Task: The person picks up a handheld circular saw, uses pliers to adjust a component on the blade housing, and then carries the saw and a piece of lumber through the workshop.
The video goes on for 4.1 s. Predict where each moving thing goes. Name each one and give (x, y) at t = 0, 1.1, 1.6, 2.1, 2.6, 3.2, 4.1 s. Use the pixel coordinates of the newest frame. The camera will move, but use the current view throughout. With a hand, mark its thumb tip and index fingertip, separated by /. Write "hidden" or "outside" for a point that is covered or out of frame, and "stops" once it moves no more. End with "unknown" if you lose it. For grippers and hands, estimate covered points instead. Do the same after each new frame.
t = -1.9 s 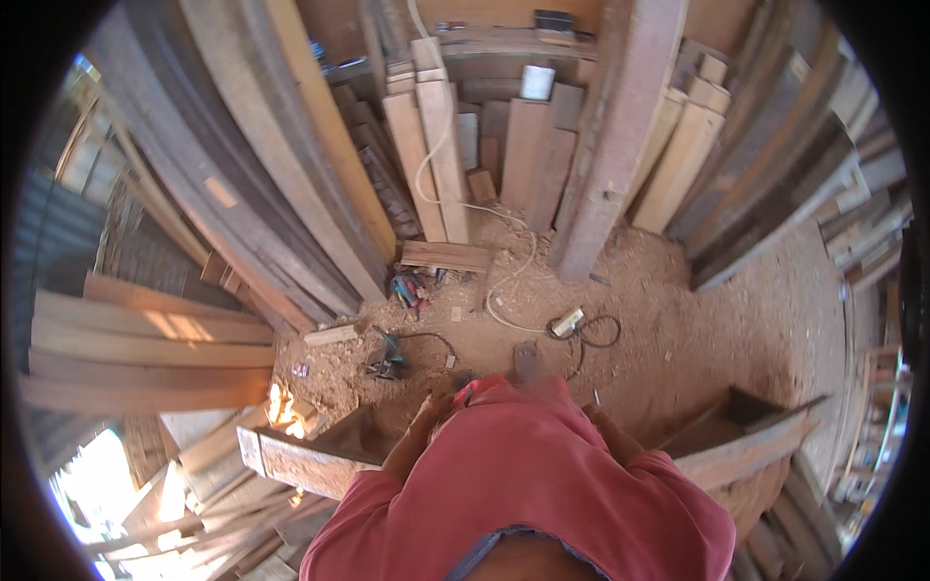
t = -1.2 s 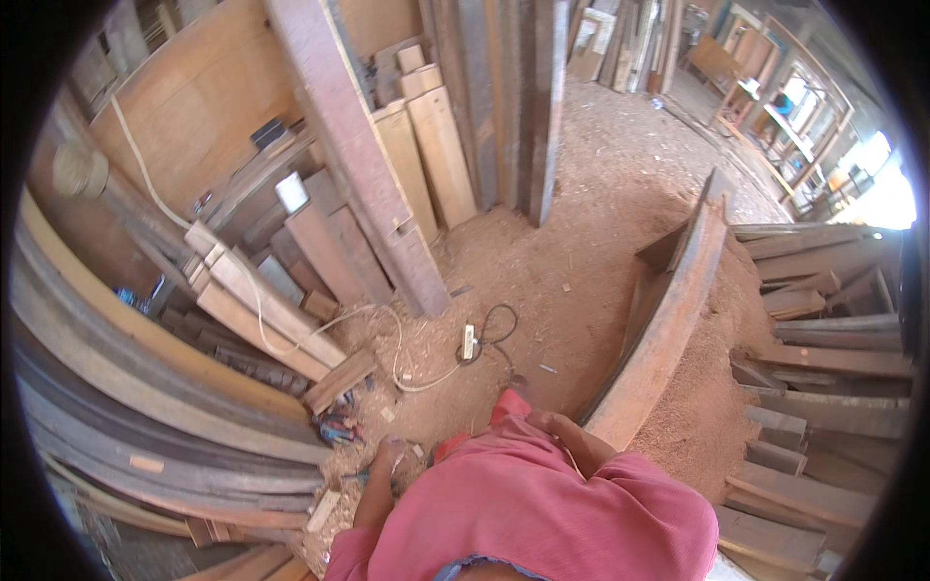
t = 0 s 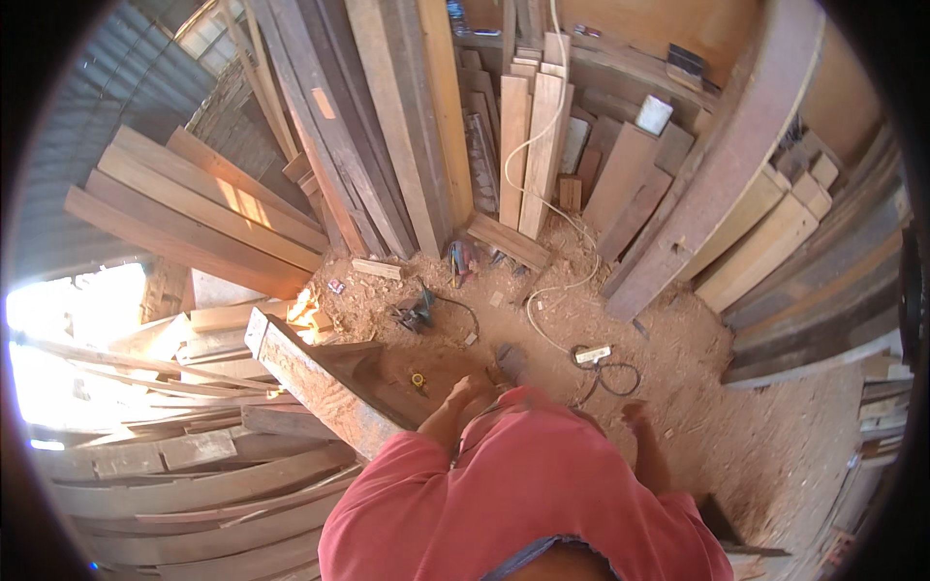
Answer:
short brown wooden board: (509, 241) (509, 241) (509, 241) (509, 241) (509, 241) (509, 241) (535, 241)
left hand: (481, 388)/(477, 386) (484, 393)/(482, 395) (467, 364)/(462, 362) (405, 349)/(406, 351) (454, 367)/(435, 368) (435, 350)/(424, 354) (434, 341)/(423, 346)
right hand: (617, 416)/(620, 413) (589, 336)/(591, 336) (562, 287)/(561, 290) (511, 301)/(510, 304) (529, 307)/(533, 310) (555, 311)/(567, 316) (567, 235)/(576, 235)

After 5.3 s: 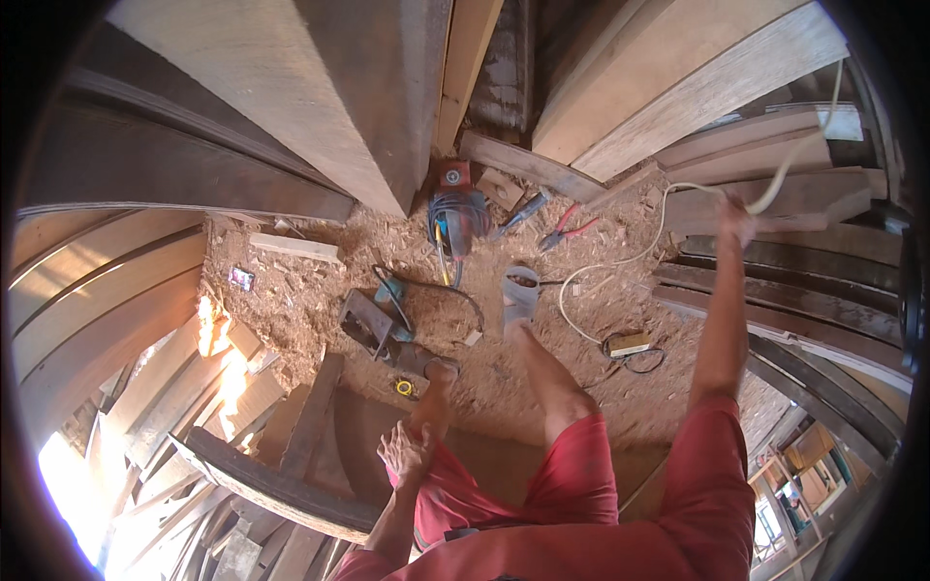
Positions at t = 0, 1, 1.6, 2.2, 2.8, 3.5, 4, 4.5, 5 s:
white extension cord: (712, 190) (715, 324) (603, 199) stops
left hand: (424, 427)/(399, 422) (411, 451)/(400, 432) (340, 394)/(337, 391) (426, 465)/(433, 449) (480, 505)/(465, 483) (468, 498)/(467, 485) (454, 482)/(454, 464) (440, 485)/(439, 469) (490, 489)/(463, 462)
right hand: (732, 193)/(734, 195) (651, 343)/(652, 341) (540, 402)/(541, 393) (568, 399)/(569, 393) (606, 376)/(605, 377) (589, 400)/(584, 396) (564, 418)/(563, 412) (534, 450)/(539, 438) (542, 390)/(547, 387)

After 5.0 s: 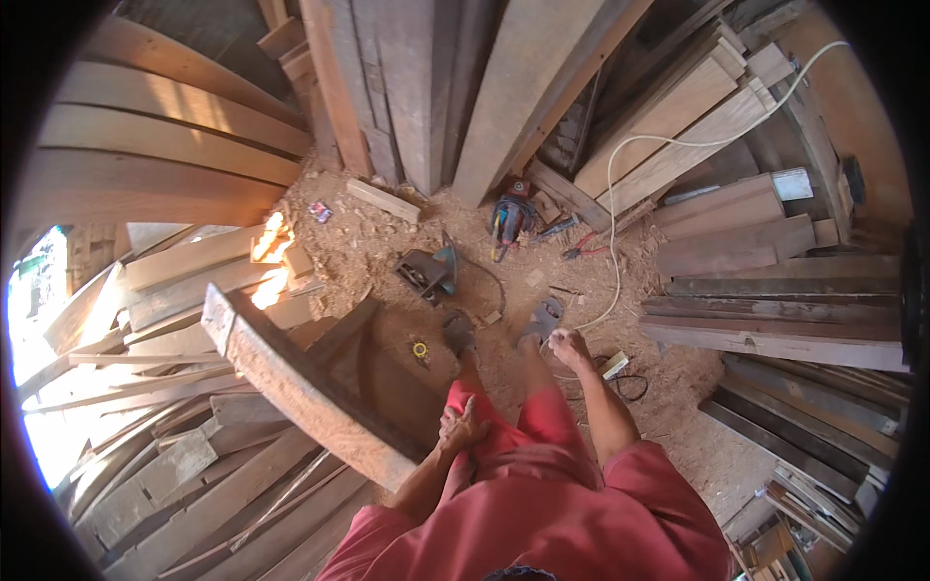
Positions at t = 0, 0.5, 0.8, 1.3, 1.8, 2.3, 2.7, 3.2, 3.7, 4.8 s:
teal handheld circular saw: (427, 272) (427, 272) (427, 272) (427, 272) (425, 272) (438, 280) (494, 321) (500, 335) (498, 384) (438, 467)
red-handled pliers: (580, 250) (580, 250) (577, 250) (507, 291) hidden hidden hidden (499, 398) (513, 437) (489, 511)
left hand: (489, 424)/(469, 398) (455, 406)/(439, 395) (455, 408)/(437, 394) (457, 400)/(442, 390) (458, 404)/(442, 398) (461, 398)/(447, 395) (485, 389)/(472, 372) (470, 365)/(497, 365) (481, 414)/(505, 406) (433, 494)/(439, 474)
right hand: (550, 337)/(553, 340) (578, 271)/(584, 255) (580, 255)/(581, 246) (496, 291)/(494, 294) (450, 296)/(454, 293) (442, 297)/(453, 295) (499, 333)/(503, 337) (508, 364)/(520, 352) (521, 403)/(523, 395) (482, 503)/(474, 485)

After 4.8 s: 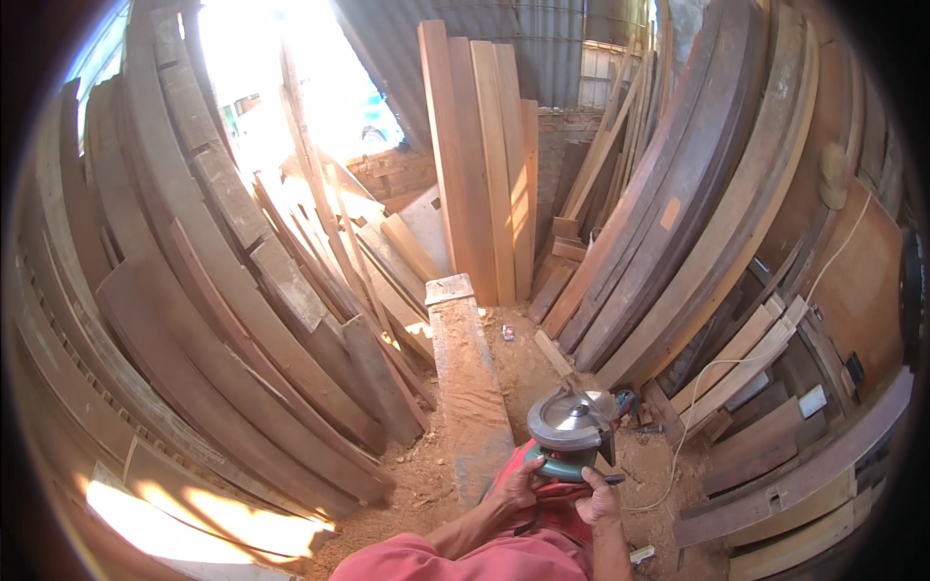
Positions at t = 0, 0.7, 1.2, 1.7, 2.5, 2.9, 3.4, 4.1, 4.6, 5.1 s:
teal handheld circular saw: (570, 427) (537, 424) (545, 412) (551, 423) (557, 416) (545, 412) (546, 410) (552, 413) (551, 414) (562, 421)
red-handled pliers: (584, 485) (561, 485) (599, 501) (602, 506) (621, 507) (631, 486) (567, 473) (576, 473) (580, 472) (586, 492)
left hand: (540, 456)/(548, 453) (513, 464)/(530, 460) (519, 446)/(526, 436) (520, 456)/(533, 439) (520, 432)/(522, 435) (511, 430)/(518, 426) (514, 427)/(519, 426) (518, 429)/(525, 424) (517, 430)/(525, 423) (525, 436)/(531, 434)
right hand: (584, 473)/(582, 461) (560, 473)/(558, 458) (623, 470)/(606, 476) (591, 511)/(593, 512) (626, 497)/(618, 497) (628, 507)/(620, 495) (576, 513)/(554, 493) (579, 514)/(564, 493) (582, 512)/(579, 499) (577, 537)/(575, 532)

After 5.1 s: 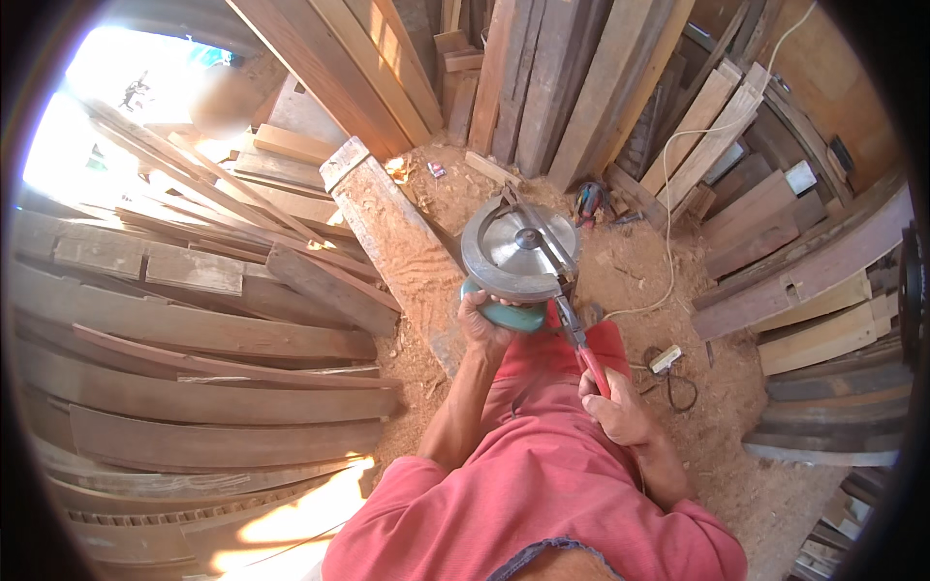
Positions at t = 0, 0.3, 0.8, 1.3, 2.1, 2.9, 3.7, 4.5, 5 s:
red-handled pliers: (580, 343) (578, 342) (572, 342) (576, 338) (590, 343) (584, 345) (574, 357) (571, 360) (603, 338)
right hand: (589, 404)/(586, 397) (607, 388)/(578, 372) (596, 390)/(565, 367) (602, 391)/(583, 373) (606, 389)/(602, 373) (591, 374)/(596, 378) (581, 386)/(589, 389) (585, 395)/(595, 397) (600, 372)/(606, 380)

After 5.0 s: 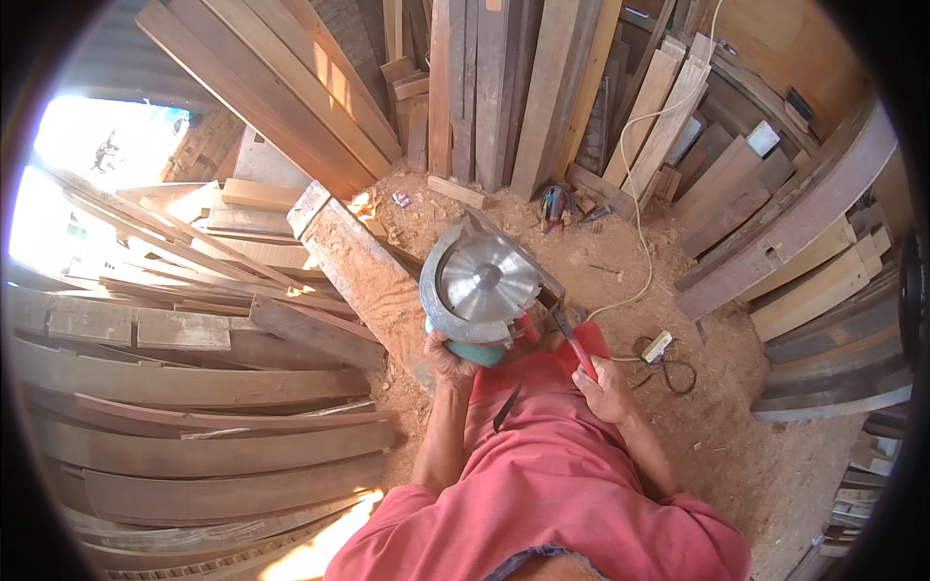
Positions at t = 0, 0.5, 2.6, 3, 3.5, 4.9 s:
red-handled pliers: (574, 343) (623, 344) (562, 368) (558, 377) (568, 383) (573, 362)
right hand: (576, 377)/(584, 383) (627, 375)/(633, 386) (567, 399)/(575, 406) (567, 404)/(579, 409) (581, 411)/(583, 406) (591, 398)/(592, 396)

